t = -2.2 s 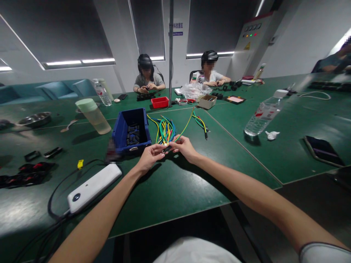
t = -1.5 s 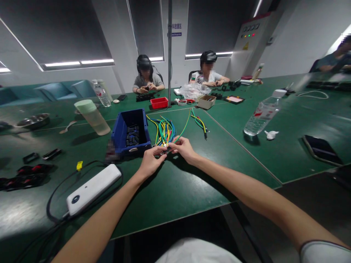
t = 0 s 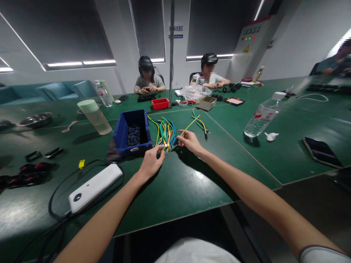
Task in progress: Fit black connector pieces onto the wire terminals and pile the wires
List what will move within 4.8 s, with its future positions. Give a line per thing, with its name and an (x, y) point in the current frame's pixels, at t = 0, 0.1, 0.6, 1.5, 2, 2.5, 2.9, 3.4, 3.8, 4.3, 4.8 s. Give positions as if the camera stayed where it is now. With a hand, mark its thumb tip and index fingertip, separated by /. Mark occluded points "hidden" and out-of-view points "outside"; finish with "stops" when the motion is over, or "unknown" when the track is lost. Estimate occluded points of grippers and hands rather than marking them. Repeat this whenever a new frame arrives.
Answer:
yellow-green wire: (187, 128) (190, 126) (198, 122) stops
black connector sleeve: (175, 145) (178, 142) (187, 134) hidden hidden hidden hidden (203, 135) stops
left hand: (165, 153)/(167, 148) (165, 154)/(167, 148) (164, 157)/(167, 151) (163, 156)/(165, 152) (162, 156)/(165, 152) (162, 155)/(164, 153) (162, 155)/(164, 153) (161, 155)/(164, 153) (159, 155)/(164, 154) (158, 150)/(162, 148) (155, 148)/(159, 145)
right hand: (177, 137)/(177, 132) (178, 136)/(179, 131) (187, 130)/(189, 130) (201, 129)/(202, 131) (202, 130)/(203, 132) (201, 131)/(203, 132) (197, 126)/(199, 126) (181, 135)/(181, 135) (178, 139)/(178, 139) stops

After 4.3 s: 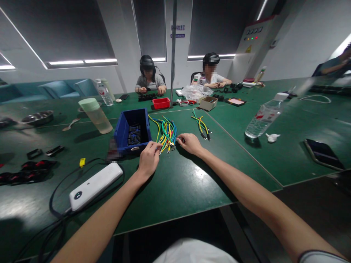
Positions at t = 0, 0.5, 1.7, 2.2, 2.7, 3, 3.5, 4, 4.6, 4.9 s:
yellow-green wire: (164, 137) (164, 138) (158, 137) (152, 139) (155, 135) (156, 135) (162, 136) (177, 137) (185, 135) (185, 134)
left hand: (158, 150)/(163, 148) (155, 147)/(160, 145) (147, 146)/(147, 144) (138, 148)/(133, 148) (140, 148)/(139, 148) (141, 148)/(140, 147) (144, 149)/(147, 148) (158, 151)/(162, 148) (146, 142)/(148, 138) (140, 142)/(142, 138)
right hand: (178, 140)/(178, 140) (178, 140)/(177, 141) (174, 143)/(174, 139) (169, 147)/(173, 137) (159, 153)/(168, 136) (156, 151)/(164, 135) (167, 134)/(167, 136) (179, 133)/(179, 136) (179, 136)/(180, 138) (177, 137)/(179, 138)

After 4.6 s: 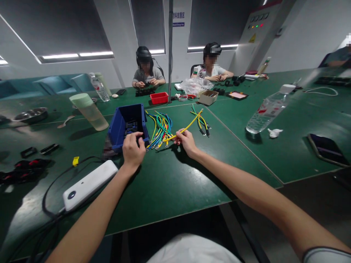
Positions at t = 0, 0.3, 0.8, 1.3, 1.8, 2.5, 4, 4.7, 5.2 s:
black connector sleeve: hidden hidden hidden hidden (132, 134) (132, 135) (152, 143) stops
left hand: (142, 140)/(143, 134) (136, 139)/(137, 135) (135, 139)/(132, 143) (136, 138)/(132, 140) (133, 137)/(135, 133) (136, 135)/(135, 131) (155, 145)/(153, 145) (157, 146)/(157, 143) (156, 146)/(156, 144)

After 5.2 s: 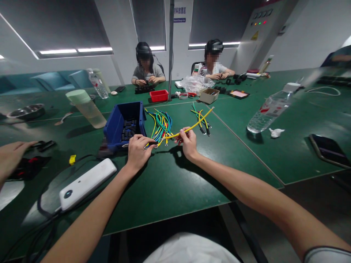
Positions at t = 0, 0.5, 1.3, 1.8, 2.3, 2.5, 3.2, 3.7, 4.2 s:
right hand: (181, 130)/(182, 132) (181, 131)/(181, 133) (180, 131)/(181, 133) (180, 132)/(180, 134) (179, 132)/(180, 134) (179, 132)/(179, 134) (177, 133)/(178, 135) stops

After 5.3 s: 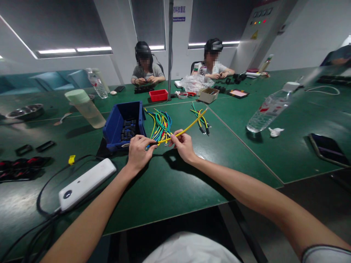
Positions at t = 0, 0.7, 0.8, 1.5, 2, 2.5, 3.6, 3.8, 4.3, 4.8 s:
yellow-green wire: (184, 131) (183, 132) (183, 131) (182, 131) (183, 131) (182, 131) (182, 129) (182, 128) (181, 125) (183, 122)
black connector sleeve: (154, 144) (154, 144) (155, 144) (157, 145) (157, 145) (157, 144) (159, 145) (160, 146) (166, 148) (170, 144)
left hand: (156, 146)/(157, 143) (157, 146)/(158, 144) (157, 146)/(158, 144) (160, 147)/(159, 143) (160, 147)/(159, 143) (160, 147)/(159, 143) (159, 148)/(161, 144) (161, 149)/(162, 145) (166, 153)/(167, 147) (158, 148)/(163, 145)
right hand: (172, 135)/(173, 138) (171, 136)/(172, 138) (171, 136)/(172, 138) (172, 135)/(173, 137) (172, 135)/(174, 137) (172, 135)/(174, 136) (172, 133)/(173, 135) (172, 132)/(172, 131) (171, 132)/(174, 127) (175, 128)/(177, 121)

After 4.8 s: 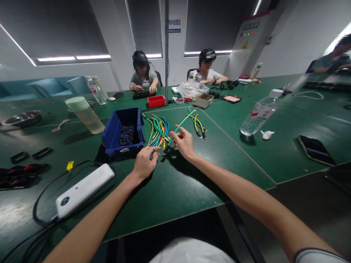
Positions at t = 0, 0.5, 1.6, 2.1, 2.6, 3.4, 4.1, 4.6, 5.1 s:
yellow-green wire: (179, 126) (181, 124) (195, 119) (196, 122) (195, 122) (195, 122) (193, 121) (195, 126) (195, 126)
black connector sleeve: (167, 148) (174, 146) (193, 131) hidden hidden hidden hidden (201, 138) (201, 138)
left hand: (156, 152)/(161, 150) (140, 143)/(141, 141) (137, 143)/(134, 146) (137, 143)/(134, 145) (137, 143)/(135, 146) (137, 143)/(134, 147) (141, 145)/(142, 143) (160, 159)/(164, 158) (162, 159)/(165, 158)
right hand: (172, 133)/(174, 126) (176, 130)/(175, 130) (194, 123)/(193, 129) (197, 127)/(199, 129) (197, 127)/(200, 130) (195, 129)/(199, 131) (189, 127)/(191, 127) (176, 134)/(177, 134) (164, 134)/(168, 136)

